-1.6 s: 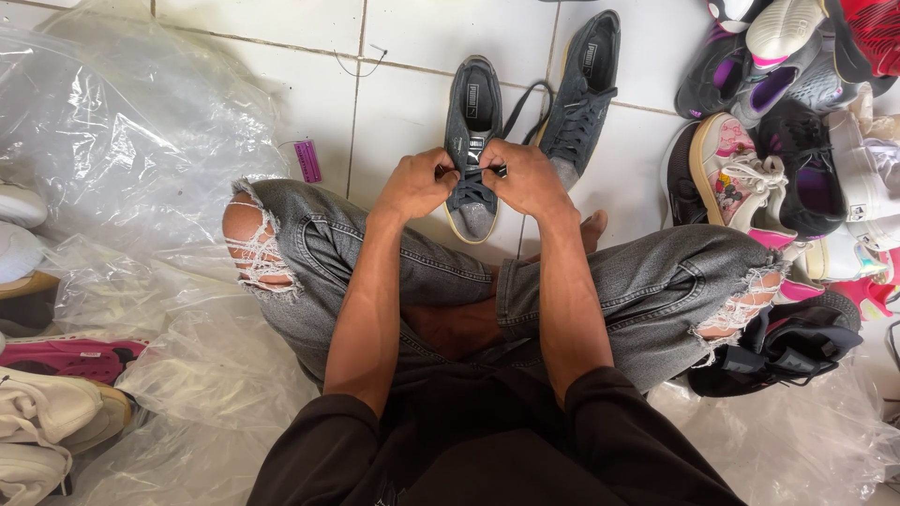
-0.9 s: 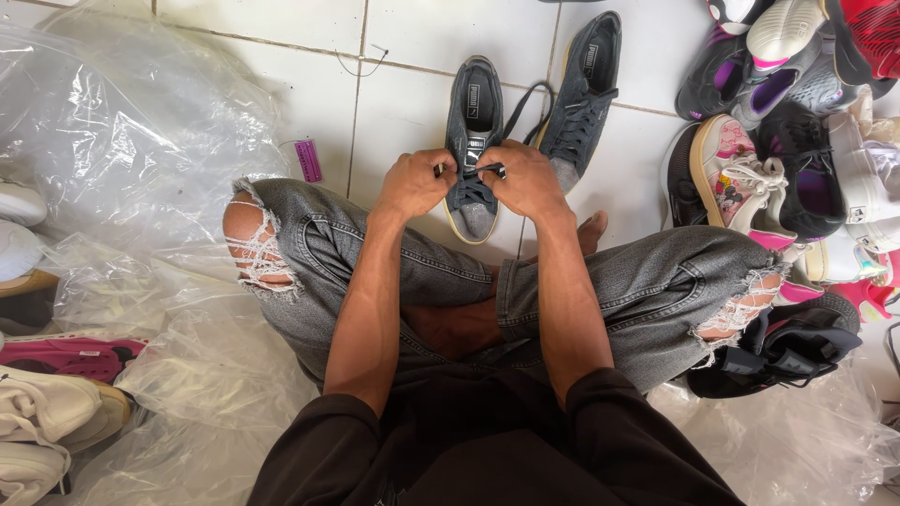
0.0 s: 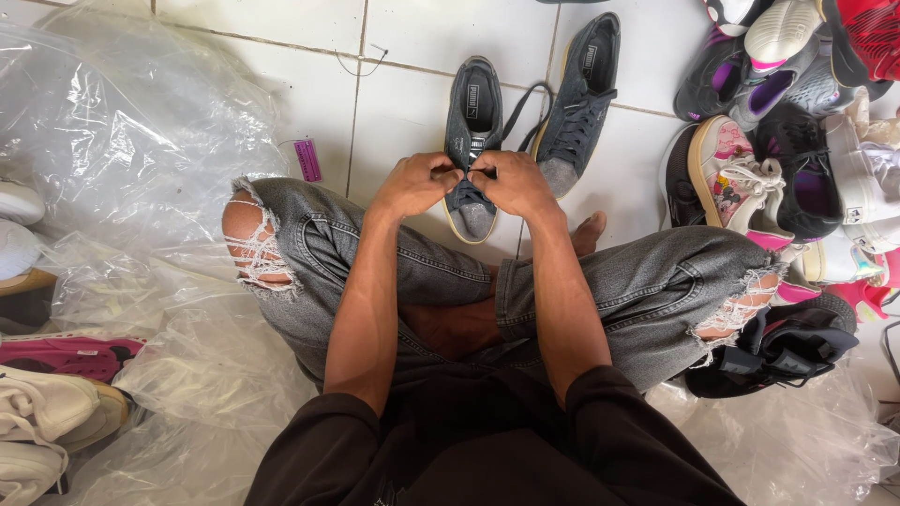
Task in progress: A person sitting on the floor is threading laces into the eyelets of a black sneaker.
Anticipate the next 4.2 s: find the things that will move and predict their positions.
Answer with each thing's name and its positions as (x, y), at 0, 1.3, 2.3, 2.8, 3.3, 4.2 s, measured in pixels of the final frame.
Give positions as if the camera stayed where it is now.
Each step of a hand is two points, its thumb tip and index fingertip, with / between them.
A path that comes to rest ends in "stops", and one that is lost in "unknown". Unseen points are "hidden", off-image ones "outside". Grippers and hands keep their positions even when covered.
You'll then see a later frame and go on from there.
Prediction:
left hand: (456, 181)/(457, 182) (443, 169)/(454, 173) (449, 167)/(452, 171) (440, 164)/(455, 169) (450, 177)/(457, 175) (459, 158)/(474, 146)
right hand: (471, 175)/(472, 172) (492, 166)/(485, 172) (490, 178)/(478, 162) (491, 169)/(483, 161) (497, 180)/(498, 176) (467, 177)/(468, 151)

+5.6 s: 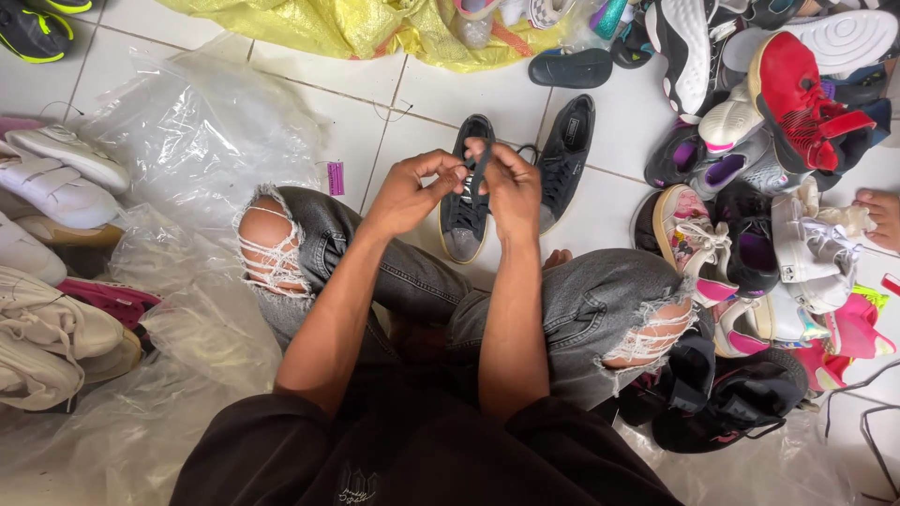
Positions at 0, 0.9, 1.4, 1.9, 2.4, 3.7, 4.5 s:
black shoelace: (478, 169) (466, 174) (451, 164) (449, 160) (463, 171) (491, 175) (480, 188)
left hand: (461, 176)/(469, 177) (440, 174)/(448, 166) (436, 154)/(441, 153) (386, 136)/(392, 146) (448, 174)/(455, 172) (449, 190)/(450, 190) (446, 193)/(447, 198)
right hand: (476, 147)/(472, 139) (478, 158)/(476, 142) (457, 173)/(460, 162) (487, 172)/(488, 160) (473, 175)/(472, 163) (508, 177)/(513, 158) unknown

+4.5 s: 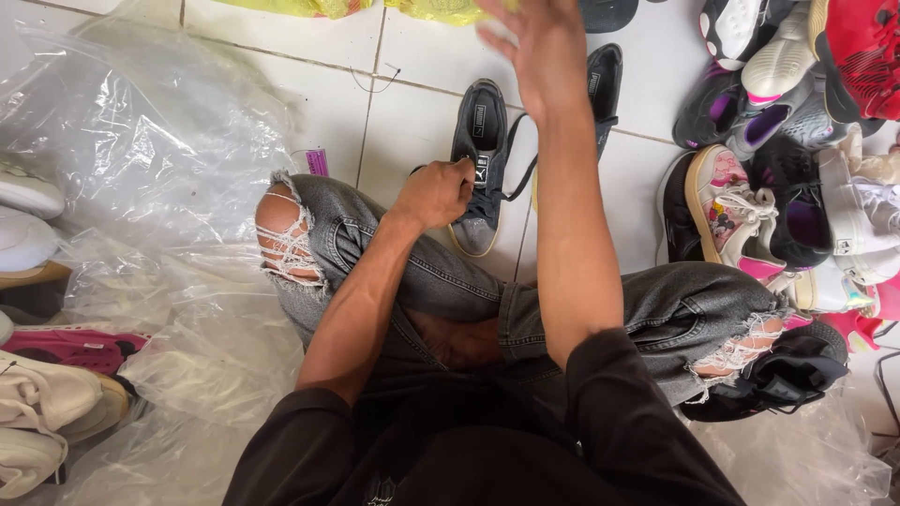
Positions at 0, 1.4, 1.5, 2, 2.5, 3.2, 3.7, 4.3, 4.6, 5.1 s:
black sneaker with grey toe: (480, 167) (476, 164) (476, 165) (476, 166) (477, 166) (473, 164) (464, 157) (471, 153) (469, 154) (464, 160)
black shoelace: (503, 176) (490, 173) (491, 172) (490, 172) (489, 186) (491, 183) (498, 176) (516, 158) (518, 164) (501, 178)
left hand: (464, 184)/(465, 188) (475, 184)/(477, 177) (475, 184)/(478, 178) (476, 174)/(483, 176) (469, 154)/(475, 153) (489, 179)/(476, 161) (480, 166)/(471, 174) (480, 157)/(458, 174) (482, 159)/(460, 178) (479, 169)/(469, 180)

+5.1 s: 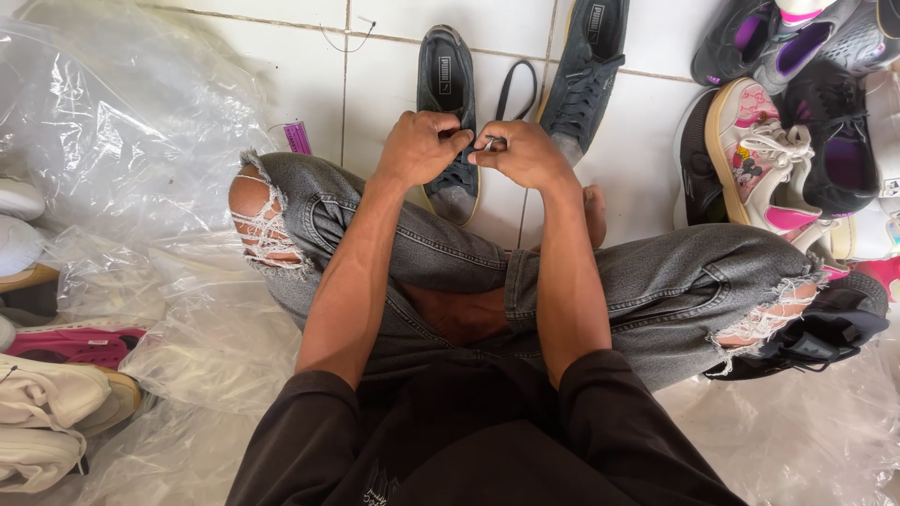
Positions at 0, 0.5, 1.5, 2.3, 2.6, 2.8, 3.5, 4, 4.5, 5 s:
black sneaker with grey toe: (449, 124) (448, 125) (451, 124) (454, 126) (452, 126) (451, 126) (453, 124) (452, 126) (468, 128) (464, 131)
left hand: (466, 133)/(457, 145) (468, 131)/(458, 143) (467, 133)/(459, 145) (476, 135)/(460, 149) (471, 134)/(461, 143) (470, 131)/(460, 141) (464, 106)/(437, 157) (461, 107)/(435, 149) (453, 98)/(423, 143) (447, 96)/(437, 115)
right hand: (470, 160)/(477, 151) (499, 134)/(499, 151) (552, 99)/(559, 115) (476, 152)/(483, 156) (491, 148)/(494, 159) (501, 140)/(504, 153) (463, 143)/(480, 99) (480, 139)/(468, 110) (502, 129)/(492, 100) (510, 172)/(503, 175)

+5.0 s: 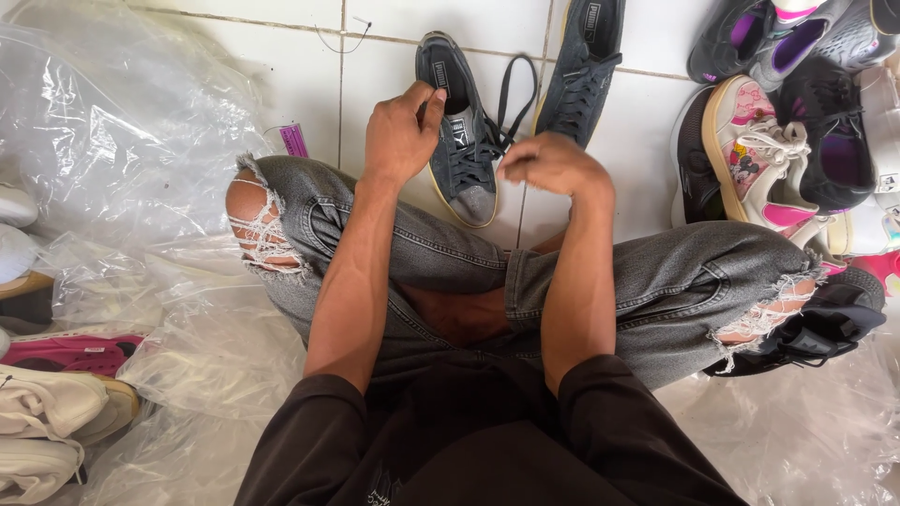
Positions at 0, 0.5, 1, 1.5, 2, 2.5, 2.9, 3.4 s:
black shoelace: (502, 135) (501, 139) (491, 145) (472, 131) (462, 133) (480, 120) (519, 143) (513, 131)
left hand: (441, 94)/(431, 114) (443, 98)/(439, 111) (478, 158)/(489, 147) (477, 124)/(458, 137) (438, 85)/(436, 86) (486, 142)/(489, 127) (504, 194)/(496, 198) (473, 136)/(481, 134)
right hand: (505, 170)/(498, 173) (492, 171)/(497, 161) (496, 162)/(492, 150) (482, 148)/(478, 128) (474, 165)/(481, 165) (484, 112)/(471, 107) (551, 77)/(547, 75) (593, 57)/(585, 62)

